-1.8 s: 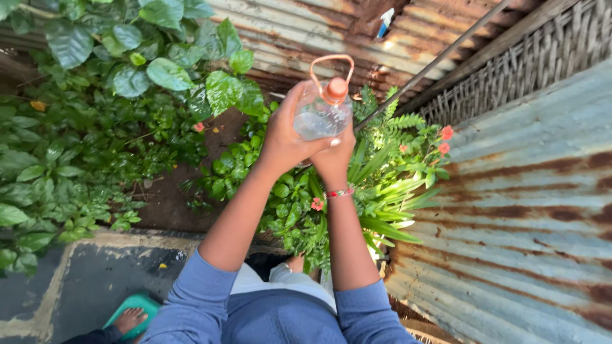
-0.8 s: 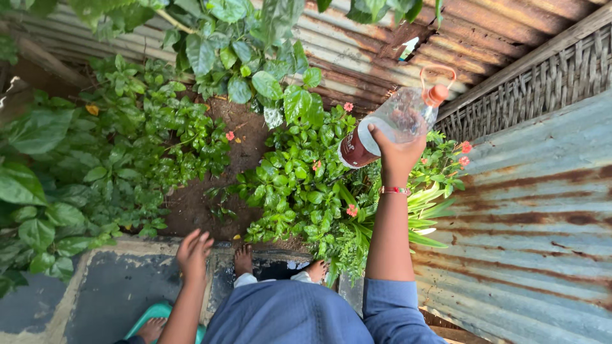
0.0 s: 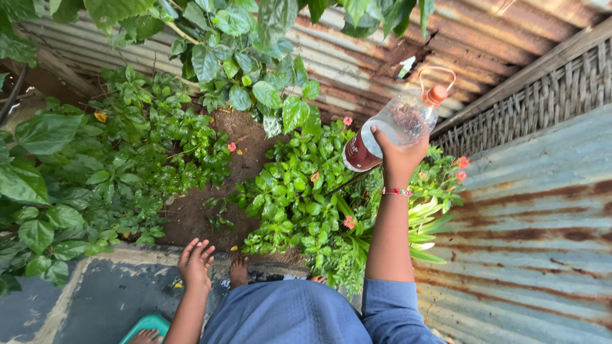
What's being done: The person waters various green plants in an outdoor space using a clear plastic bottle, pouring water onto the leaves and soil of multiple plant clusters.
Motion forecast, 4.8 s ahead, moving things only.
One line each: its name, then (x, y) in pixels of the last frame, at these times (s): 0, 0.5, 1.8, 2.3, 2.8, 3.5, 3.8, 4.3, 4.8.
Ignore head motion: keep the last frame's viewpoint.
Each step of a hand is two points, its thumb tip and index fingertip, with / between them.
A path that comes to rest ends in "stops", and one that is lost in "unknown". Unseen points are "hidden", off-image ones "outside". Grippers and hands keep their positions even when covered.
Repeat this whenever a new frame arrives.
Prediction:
clear plastic bottle with red label and orange handle: (392, 130) (396, 123) (388, 133) (399, 140) (403, 142) (393, 139) (392, 140) (401, 138) (404, 139)
orange bottle cap: (438, 94) (443, 88) (434, 112) (462, 127) (473, 134) (449, 107) (449, 104) (447, 99) (453, 102)
left hand: (202, 243)/(199, 237) (355, 174)/(371, 180) (354, 142)/(379, 156) (366, 151)/(381, 154) (378, 158)/(387, 161) (394, 105)/(400, 94) (443, 108)/(452, 91) (455, 116)/(445, 95) (459, 117)/(451, 100)
right hand: (374, 128)/(410, 112) (379, 124)/(414, 108) (372, 139)/(405, 118) (381, 148)/(415, 125) (384, 149)/(417, 129) (378, 142)/(415, 119) (375, 138)/(411, 113) (381, 141)/(419, 114) (385, 141)/(424, 116)

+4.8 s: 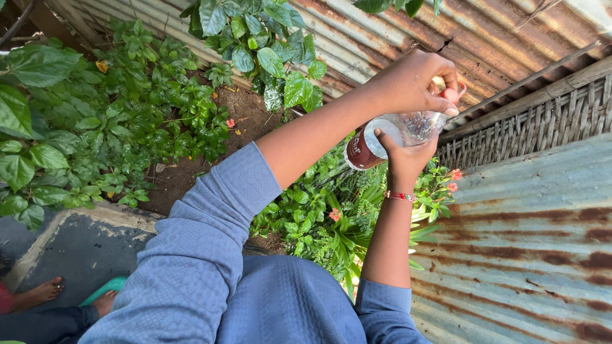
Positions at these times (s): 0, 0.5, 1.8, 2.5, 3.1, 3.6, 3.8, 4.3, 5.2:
clear plastic bottle with red label and orange handle: (398, 130) (398, 134) (401, 145) (409, 142) (407, 143) (405, 138) (398, 134) stops
orange bottle cap: (450, 96) (449, 101) (432, 120) (442, 119) (438, 118) (425, 103) (386, 100) (320, 160) (309, 173)
left hand: (454, 111)/(448, 93) (449, 115)/(449, 97) (418, 136)/(439, 102) (427, 135)/(439, 102) (436, 132)/(441, 106) (427, 118)/(425, 87) (386, 103)/(385, 86) (317, 158)/(327, 162) (306, 168)/(313, 167)

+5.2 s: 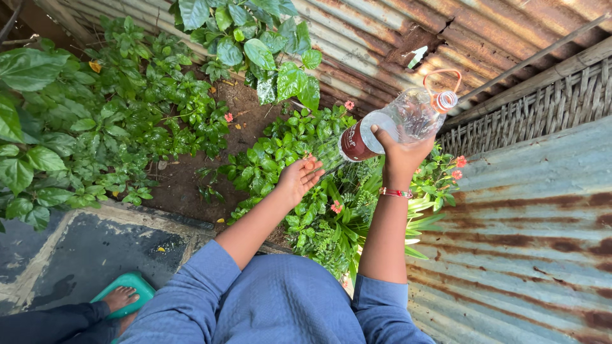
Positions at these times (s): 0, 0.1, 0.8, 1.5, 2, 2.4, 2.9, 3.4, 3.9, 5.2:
clear plastic bottle with red label and orange handle: (394, 126) (395, 127) (393, 126) (389, 131) (387, 116) (390, 103) (398, 103) (385, 106) (368, 101) (378, 108)
left hand: (305, 161)/(314, 159) (306, 160)/(313, 157) (301, 154)/(303, 159) (151, 309)/(155, 295) (213, 224)/(215, 217) (371, 144)/(364, 88) (394, 132)/(391, 86) (385, 127)/(380, 81) (368, 124)/(362, 85) (383, 138)/(377, 92)
right hand: (374, 128)/(420, 108) (376, 130)/(422, 109) (376, 133)/(421, 105) (374, 138)/(414, 112) (371, 122)/(412, 95) (366, 115)/(413, 83) (381, 116)/(421, 73) (366, 126)/(403, 79) (353, 125)/(381, 76) (365, 154)/(360, 149)

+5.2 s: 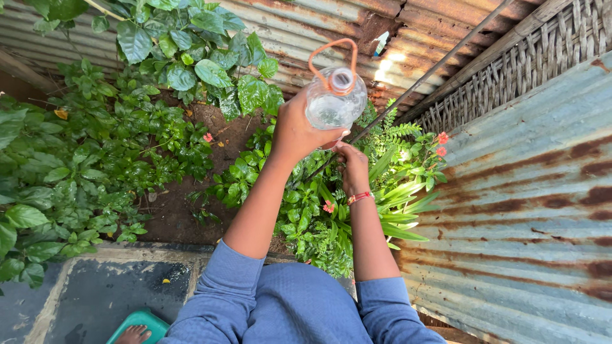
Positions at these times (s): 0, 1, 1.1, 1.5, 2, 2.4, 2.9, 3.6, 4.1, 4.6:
clear plastic bottle with red label and orange handle: (334, 103) (351, 95) (349, 94) (355, 92) (364, 99) (363, 103) (356, 115) (357, 115) (362, 112) (365, 111)
left hand: (345, 131)/(329, 88) (352, 139)/(330, 69) (350, 137)/(325, 68) (354, 132)/(333, 68) (360, 141)/(348, 78) (366, 138)/(348, 78) (357, 138)/(342, 95) (358, 136)/(343, 95) (359, 134)/(344, 91) (360, 133)/(349, 87)
right hand: (341, 147)/(336, 144) (341, 161)/(335, 153) (341, 161)/(335, 154) (349, 155)/(346, 148) (343, 153)/(355, 115) (341, 145)/(374, 100) (344, 140)/(366, 106) (350, 139)/(364, 110) (355, 136)/(372, 109) (349, 132)/(374, 105)

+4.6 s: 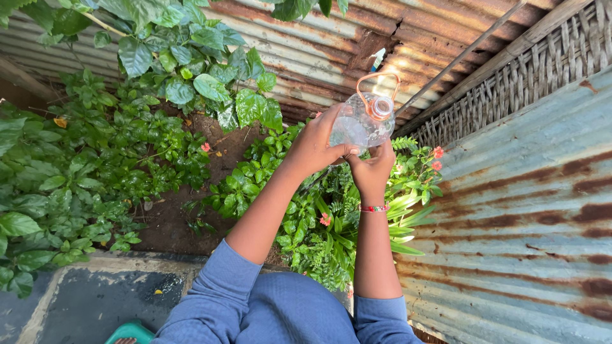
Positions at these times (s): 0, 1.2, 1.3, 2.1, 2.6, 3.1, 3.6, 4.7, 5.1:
clear plastic bottle with red label and orange handle: (359, 128) (440, 158) (449, 158) (500, 158) (486, 155) (502, 161) (509, 152) (500, 153) (496, 153)
left hand: (354, 150)/(343, 104) (429, 178)/(435, 137) (437, 177)/(443, 137) (484, 180)/(479, 137) (477, 176)/(466, 134) (498, 181)/(488, 143) (495, 171)/(490, 132) (481, 168)/(480, 132) (449, 148)/(447, 138)
right hand: (344, 147)/(368, 122) (420, 169)/(455, 147) (427, 167)/(467, 150) (468, 159)/(524, 151) (458, 156)/(530, 148) (476, 160)/(528, 150) (477, 156)/(526, 143) (472, 155)/(524, 138) (472, 153)/(526, 139)

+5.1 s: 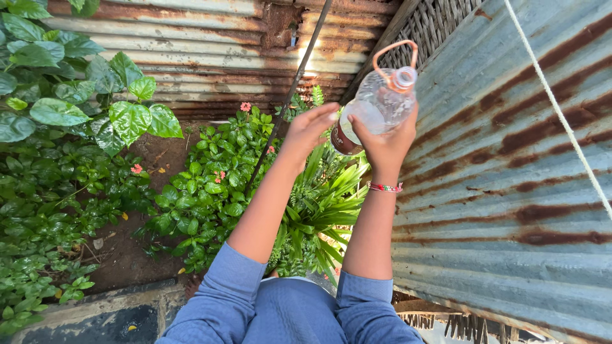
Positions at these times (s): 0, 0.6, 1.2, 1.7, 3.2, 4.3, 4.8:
clear plastic bottle with red label and orange handle: (373, 111) (383, 108) (380, 118) (382, 116) (358, 122) (378, 118) (367, 117)
left hand: (334, 116)/(336, 105) (344, 197)/(353, 197) (332, 184)/(331, 163) (338, 201)/(331, 159) (332, 206)/(329, 177) (326, 200)/(323, 176) (299, 186)/(291, 162)
right hand: (351, 117)/(396, 87) (363, 112)/(417, 86) (363, 120)/(412, 95) (363, 119)/(414, 91) (334, 131)/(372, 96) (357, 118)/(398, 97) (365, 119)/(392, 101)

